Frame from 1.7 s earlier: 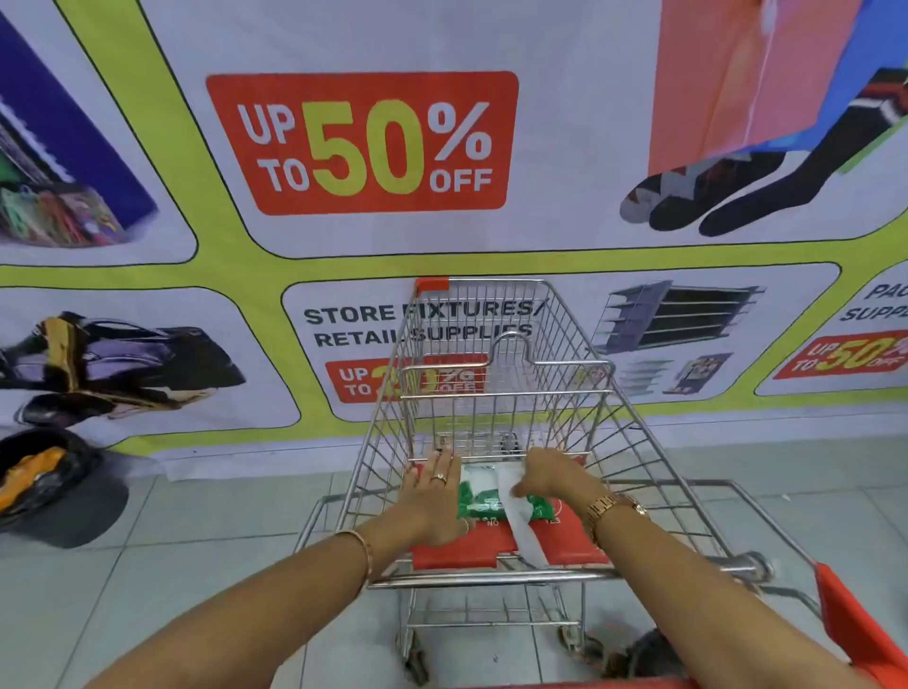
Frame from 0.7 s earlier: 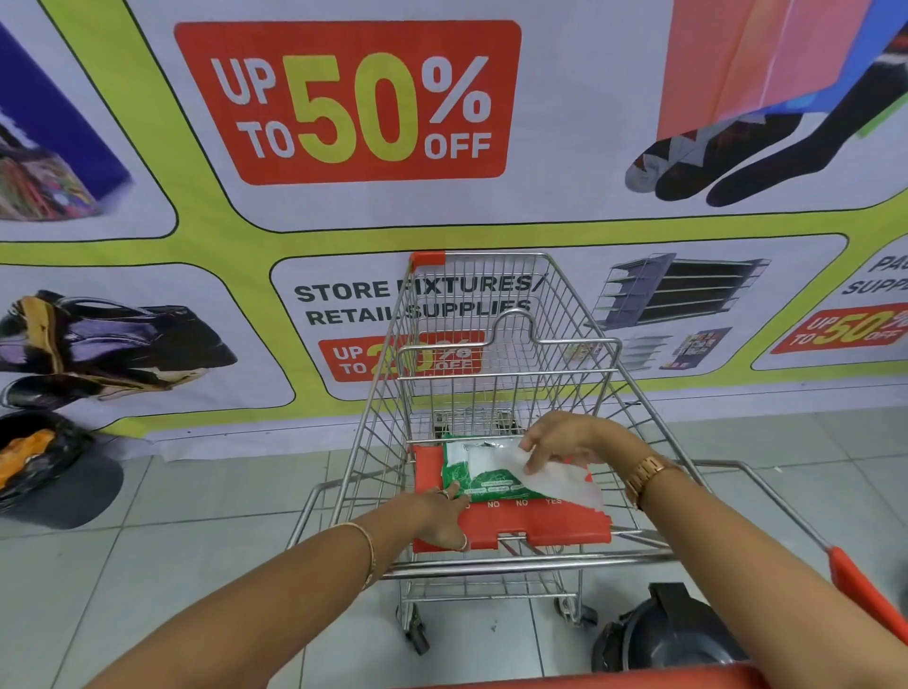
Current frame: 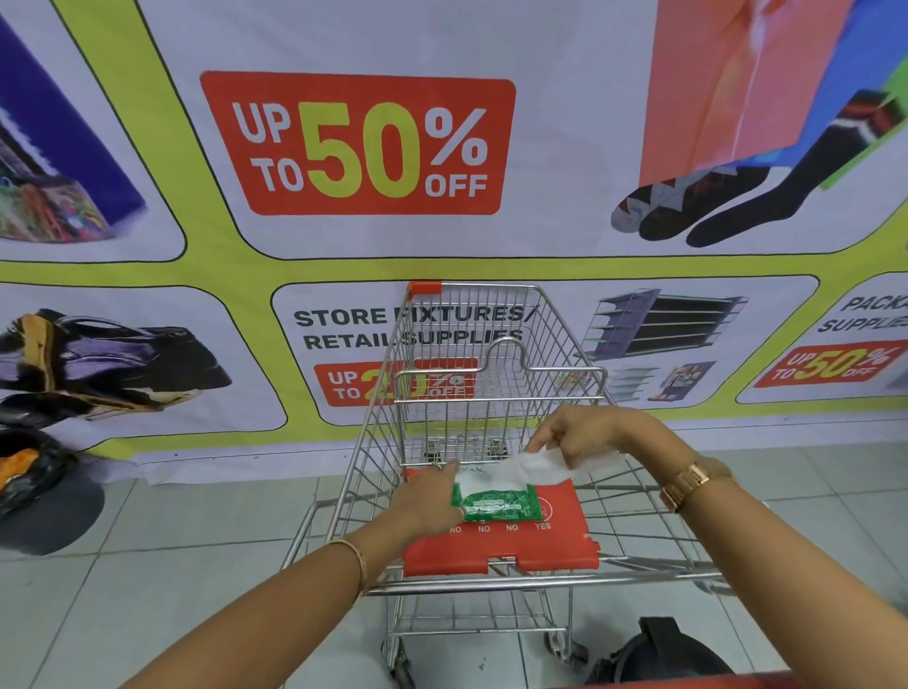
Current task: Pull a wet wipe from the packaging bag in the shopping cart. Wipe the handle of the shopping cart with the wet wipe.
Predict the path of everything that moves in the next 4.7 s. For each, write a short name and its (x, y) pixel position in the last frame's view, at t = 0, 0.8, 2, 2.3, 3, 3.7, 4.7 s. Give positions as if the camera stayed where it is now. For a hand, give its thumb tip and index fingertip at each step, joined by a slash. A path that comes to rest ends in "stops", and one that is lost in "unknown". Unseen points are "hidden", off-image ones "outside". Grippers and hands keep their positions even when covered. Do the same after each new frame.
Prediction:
white wet wipe: (539, 466) (497, 419) outside outside outside outside outside
left hand: (466, 512)/(462, 452) (438, 407)/(431, 405) outside outside (315, 593)/(288, 546) (305, 571)/(276, 523) (308, 603)/(253, 512)
right hand: (569, 456)/(522, 455) (572, 386)/(581, 375) (696, 687)/(709, 673) (632, 668)/(644, 683) outside/(485, 665) (481, 679)/outside outside

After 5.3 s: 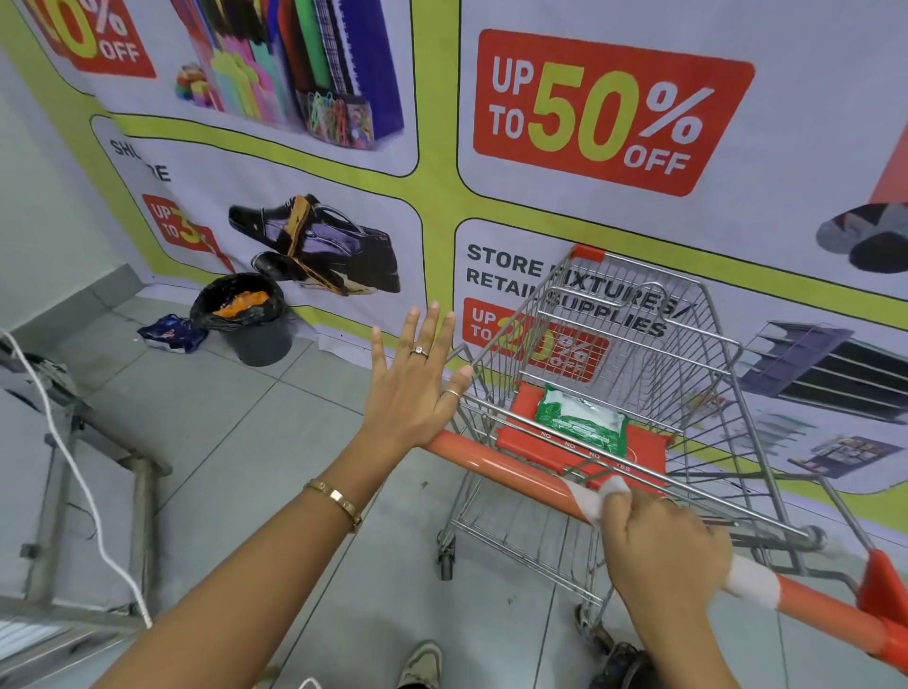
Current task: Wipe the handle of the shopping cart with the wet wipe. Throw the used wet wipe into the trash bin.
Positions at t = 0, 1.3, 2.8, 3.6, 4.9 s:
white wet wipe: (667, 540) (694, 552) (700, 557) (660, 547) (733, 385)
left hand: (472, 367)/(447, 306) (475, 377)/(455, 317) (469, 376)/(450, 325) (469, 375)/(452, 331) (672, 384)/(669, 389)
right hand: (614, 491)/(613, 539) (648, 506)/(640, 555) (668, 517)/(664, 547) (624, 507)/(628, 513) (868, 364)/(850, 341)

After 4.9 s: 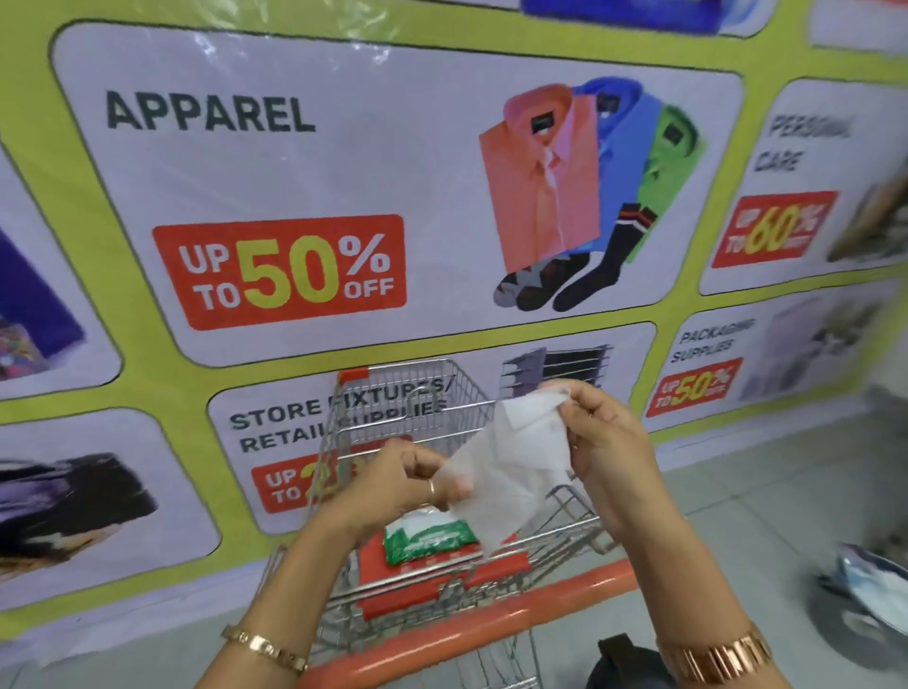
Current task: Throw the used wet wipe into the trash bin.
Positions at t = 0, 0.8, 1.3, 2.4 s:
white wet wipe: (511, 462) (729, 532) outside outside
left hand: (476, 487)/(476, 489) (792, 498)/(801, 505) (866, 607)/(891, 637) (722, 678)/(707, 669)
right hand: (563, 404)/(548, 400) (750, 575)/(723, 538) outside outside

